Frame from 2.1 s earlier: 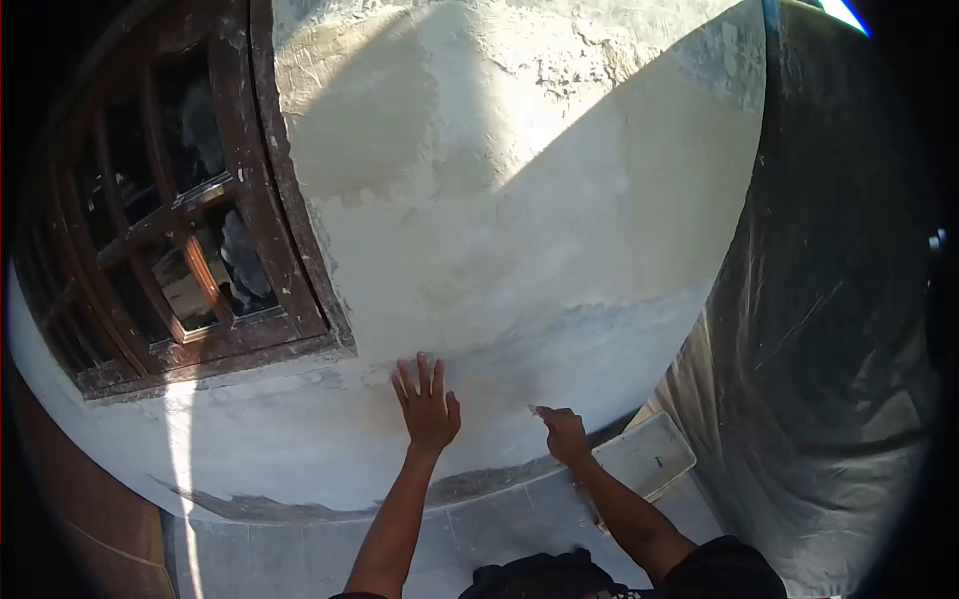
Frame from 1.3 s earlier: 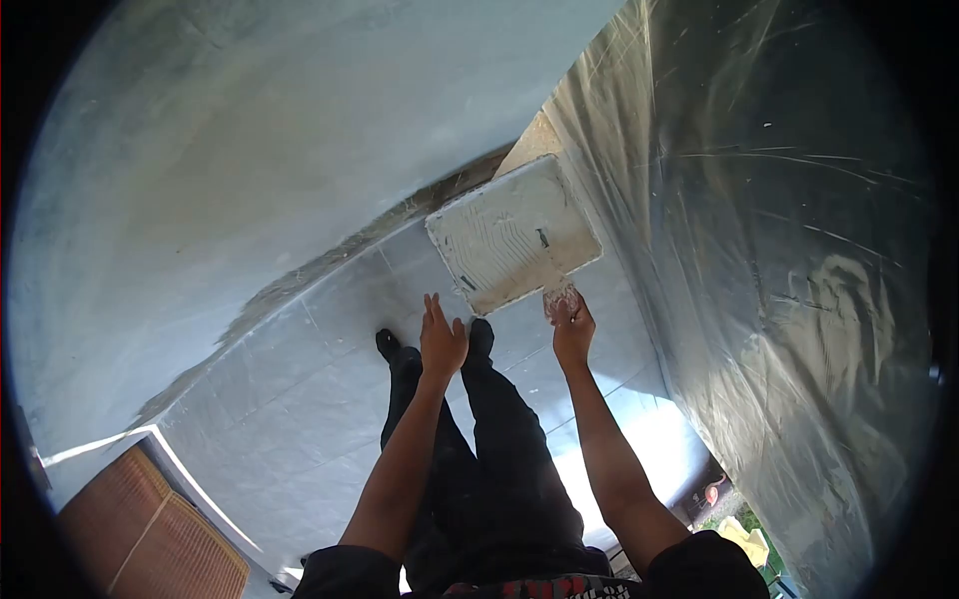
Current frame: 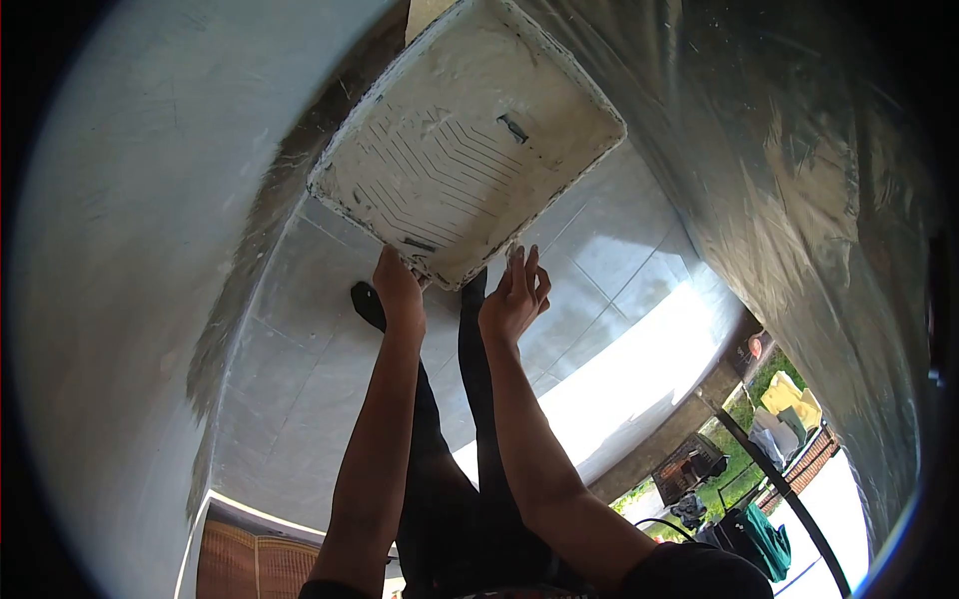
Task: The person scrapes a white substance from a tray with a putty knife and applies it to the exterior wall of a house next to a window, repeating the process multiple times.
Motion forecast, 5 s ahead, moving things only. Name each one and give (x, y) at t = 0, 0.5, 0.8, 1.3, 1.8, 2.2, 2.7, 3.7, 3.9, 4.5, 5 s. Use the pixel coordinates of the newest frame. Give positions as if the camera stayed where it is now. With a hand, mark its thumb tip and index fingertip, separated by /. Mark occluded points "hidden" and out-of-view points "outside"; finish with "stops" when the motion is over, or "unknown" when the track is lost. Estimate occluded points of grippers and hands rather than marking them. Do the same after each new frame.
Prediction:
red plaster-smeared putty scraper: (512, 252) (567, 269) (547, 220) (543, 236) (561, 263) (537, 227) (571, 209) (549, 193) (515, 177) (496, 193) (480, 206)
right hand: (508, 273)/(518, 249) (587, 273)/(585, 258) (555, 241)/(552, 215) (551, 255)/(525, 238) (569, 288)/(567, 273) (545, 233)/(541, 220) (577, 243)/(570, 213) (581, 190)/(553, 186) (536, 174)/(514, 167) (485, 235)/(478, 229) (469, 198)/(462, 185)

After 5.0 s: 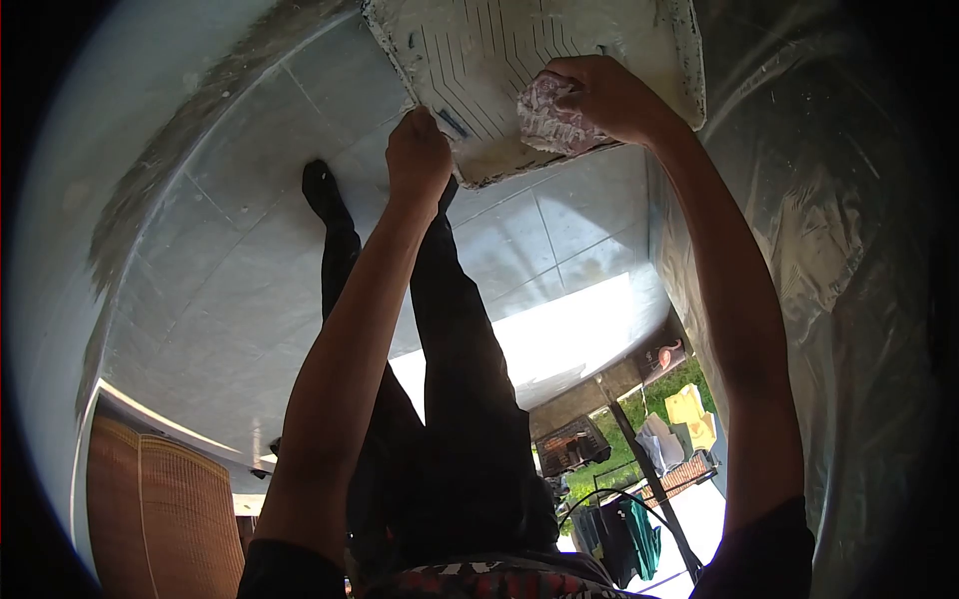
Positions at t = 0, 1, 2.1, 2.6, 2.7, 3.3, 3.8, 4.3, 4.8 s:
red plaster-smeared putty scraper: (556, 114) (603, 110) (582, 108) (600, 128) (612, 122) (670, 161) hidden hidden hidden
left hand: (418, 111)/(439, 125) (416, 111)/(439, 128) (418, 112)/(436, 129) (414, 111)/(436, 125) (413, 112)/(435, 123) (387, 122)/(368, 107) unknown
right hand: (552, 100)/(544, 85) (608, 106)/(592, 97) (591, 103)/(575, 92) (607, 118)/(590, 109) (620, 118)/(602, 108) (704, 164)/(684, 123) unknown

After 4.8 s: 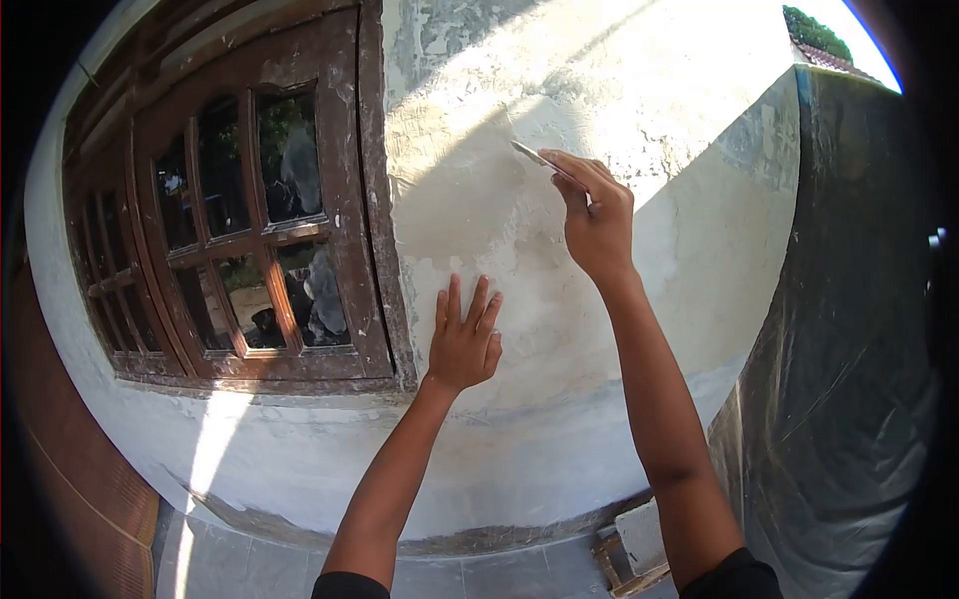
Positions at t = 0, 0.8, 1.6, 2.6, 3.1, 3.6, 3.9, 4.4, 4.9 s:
red plaster-smeared putty scraper: (539, 159) (521, 147) (527, 203) (522, 150) (511, 135) (557, 191) (550, 181) (534, 139) (531, 187)
right hand: (559, 183)/(548, 158) (532, 169)/(515, 139) (528, 222)/(517, 191) (531, 175)/(512, 141) (523, 158)/(505, 124) (559, 218)/(541, 185) (565, 202)/(544, 167) (543, 170)/(527, 131) (536, 217)/(520, 181)

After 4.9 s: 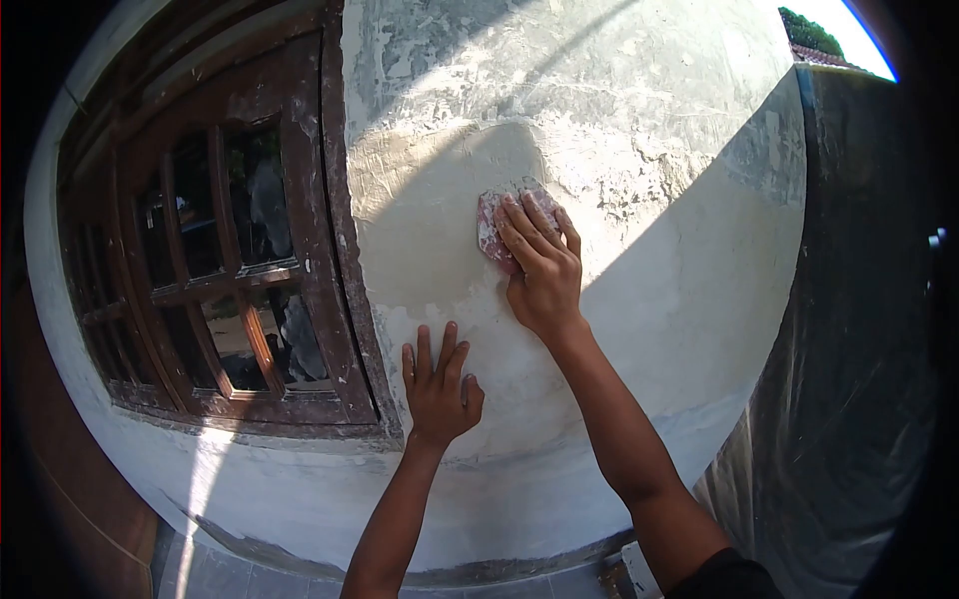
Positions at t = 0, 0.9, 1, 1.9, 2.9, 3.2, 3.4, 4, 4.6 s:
red plaster-smeared putty scraper: (512, 223) (511, 202) (519, 227) (518, 262) (520, 211) (539, 313) (590, 370) (634, 423) (705, 547)
right hand: (519, 257)/(499, 217) (515, 231)/(491, 191) (521, 257)/(500, 218) (518, 296)/(496, 261) (526, 246)/(509, 205) (539, 343)/(526, 308) (581, 394)/(580, 366) (643, 429)/(641, 413) (710, 544)/(707, 538)

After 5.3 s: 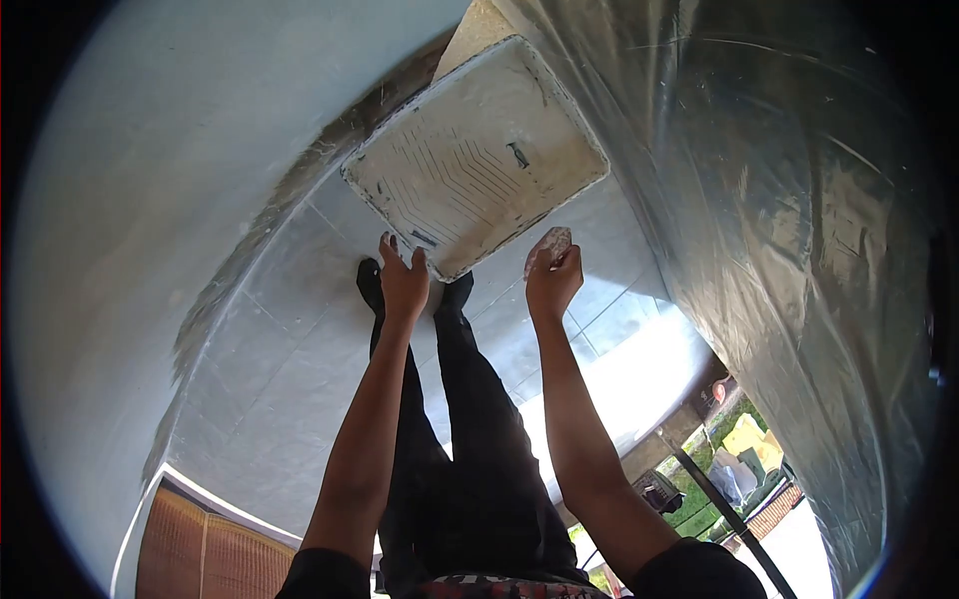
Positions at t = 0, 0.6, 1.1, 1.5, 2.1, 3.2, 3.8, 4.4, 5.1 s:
red plaster-smeared putty scraper: (548, 250) (530, 228) (515, 237) (527, 275) (446, 207) (528, 184) (550, 181) (542, 177) (542, 190)
left hand: (418, 249)/(386, 231) (409, 245)/(402, 231) (409, 244)/(404, 233) (410, 245)/(404, 234) (396, 236)/(412, 231) (398, 237)/(417, 233) (399, 236)/(413, 223) stops
right hand: (547, 250)/(554, 256) (522, 225)/(524, 230) (520, 219)/(509, 238) (550, 270)/(540, 261) (457, 211)/(451, 204) (541, 187)/(523, 184) (565, 177)/(545, 177) (555, 176)/(537, 172) (548, 186)/(538, 185)

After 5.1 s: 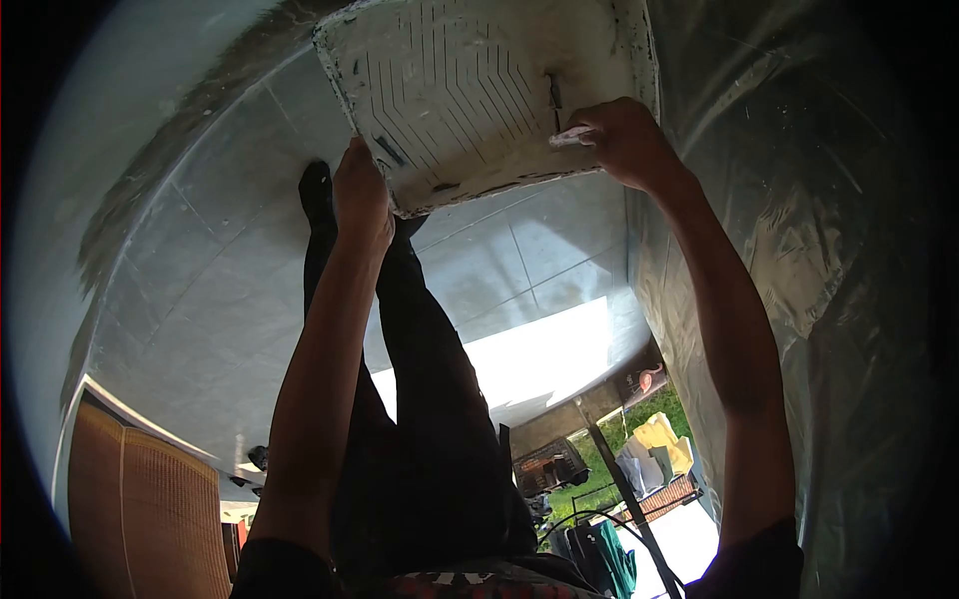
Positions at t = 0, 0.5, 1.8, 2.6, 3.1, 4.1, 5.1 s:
red plaster-smeared putty scraper: (572, 136) (575, 135) (558, 123) (684, 303) hidden hidden hidden
left hand: (356, 141)/(380, 131) (356, 142)/(380, 137) (356, 140)/(381, 132) (232, 289)/(156, 183) unknown
right hand: (582, 135)/(570, 128) (579, 136)/(569, 128) (554, 119)/(540, 99) (732, 338)/(724, 240) unknown

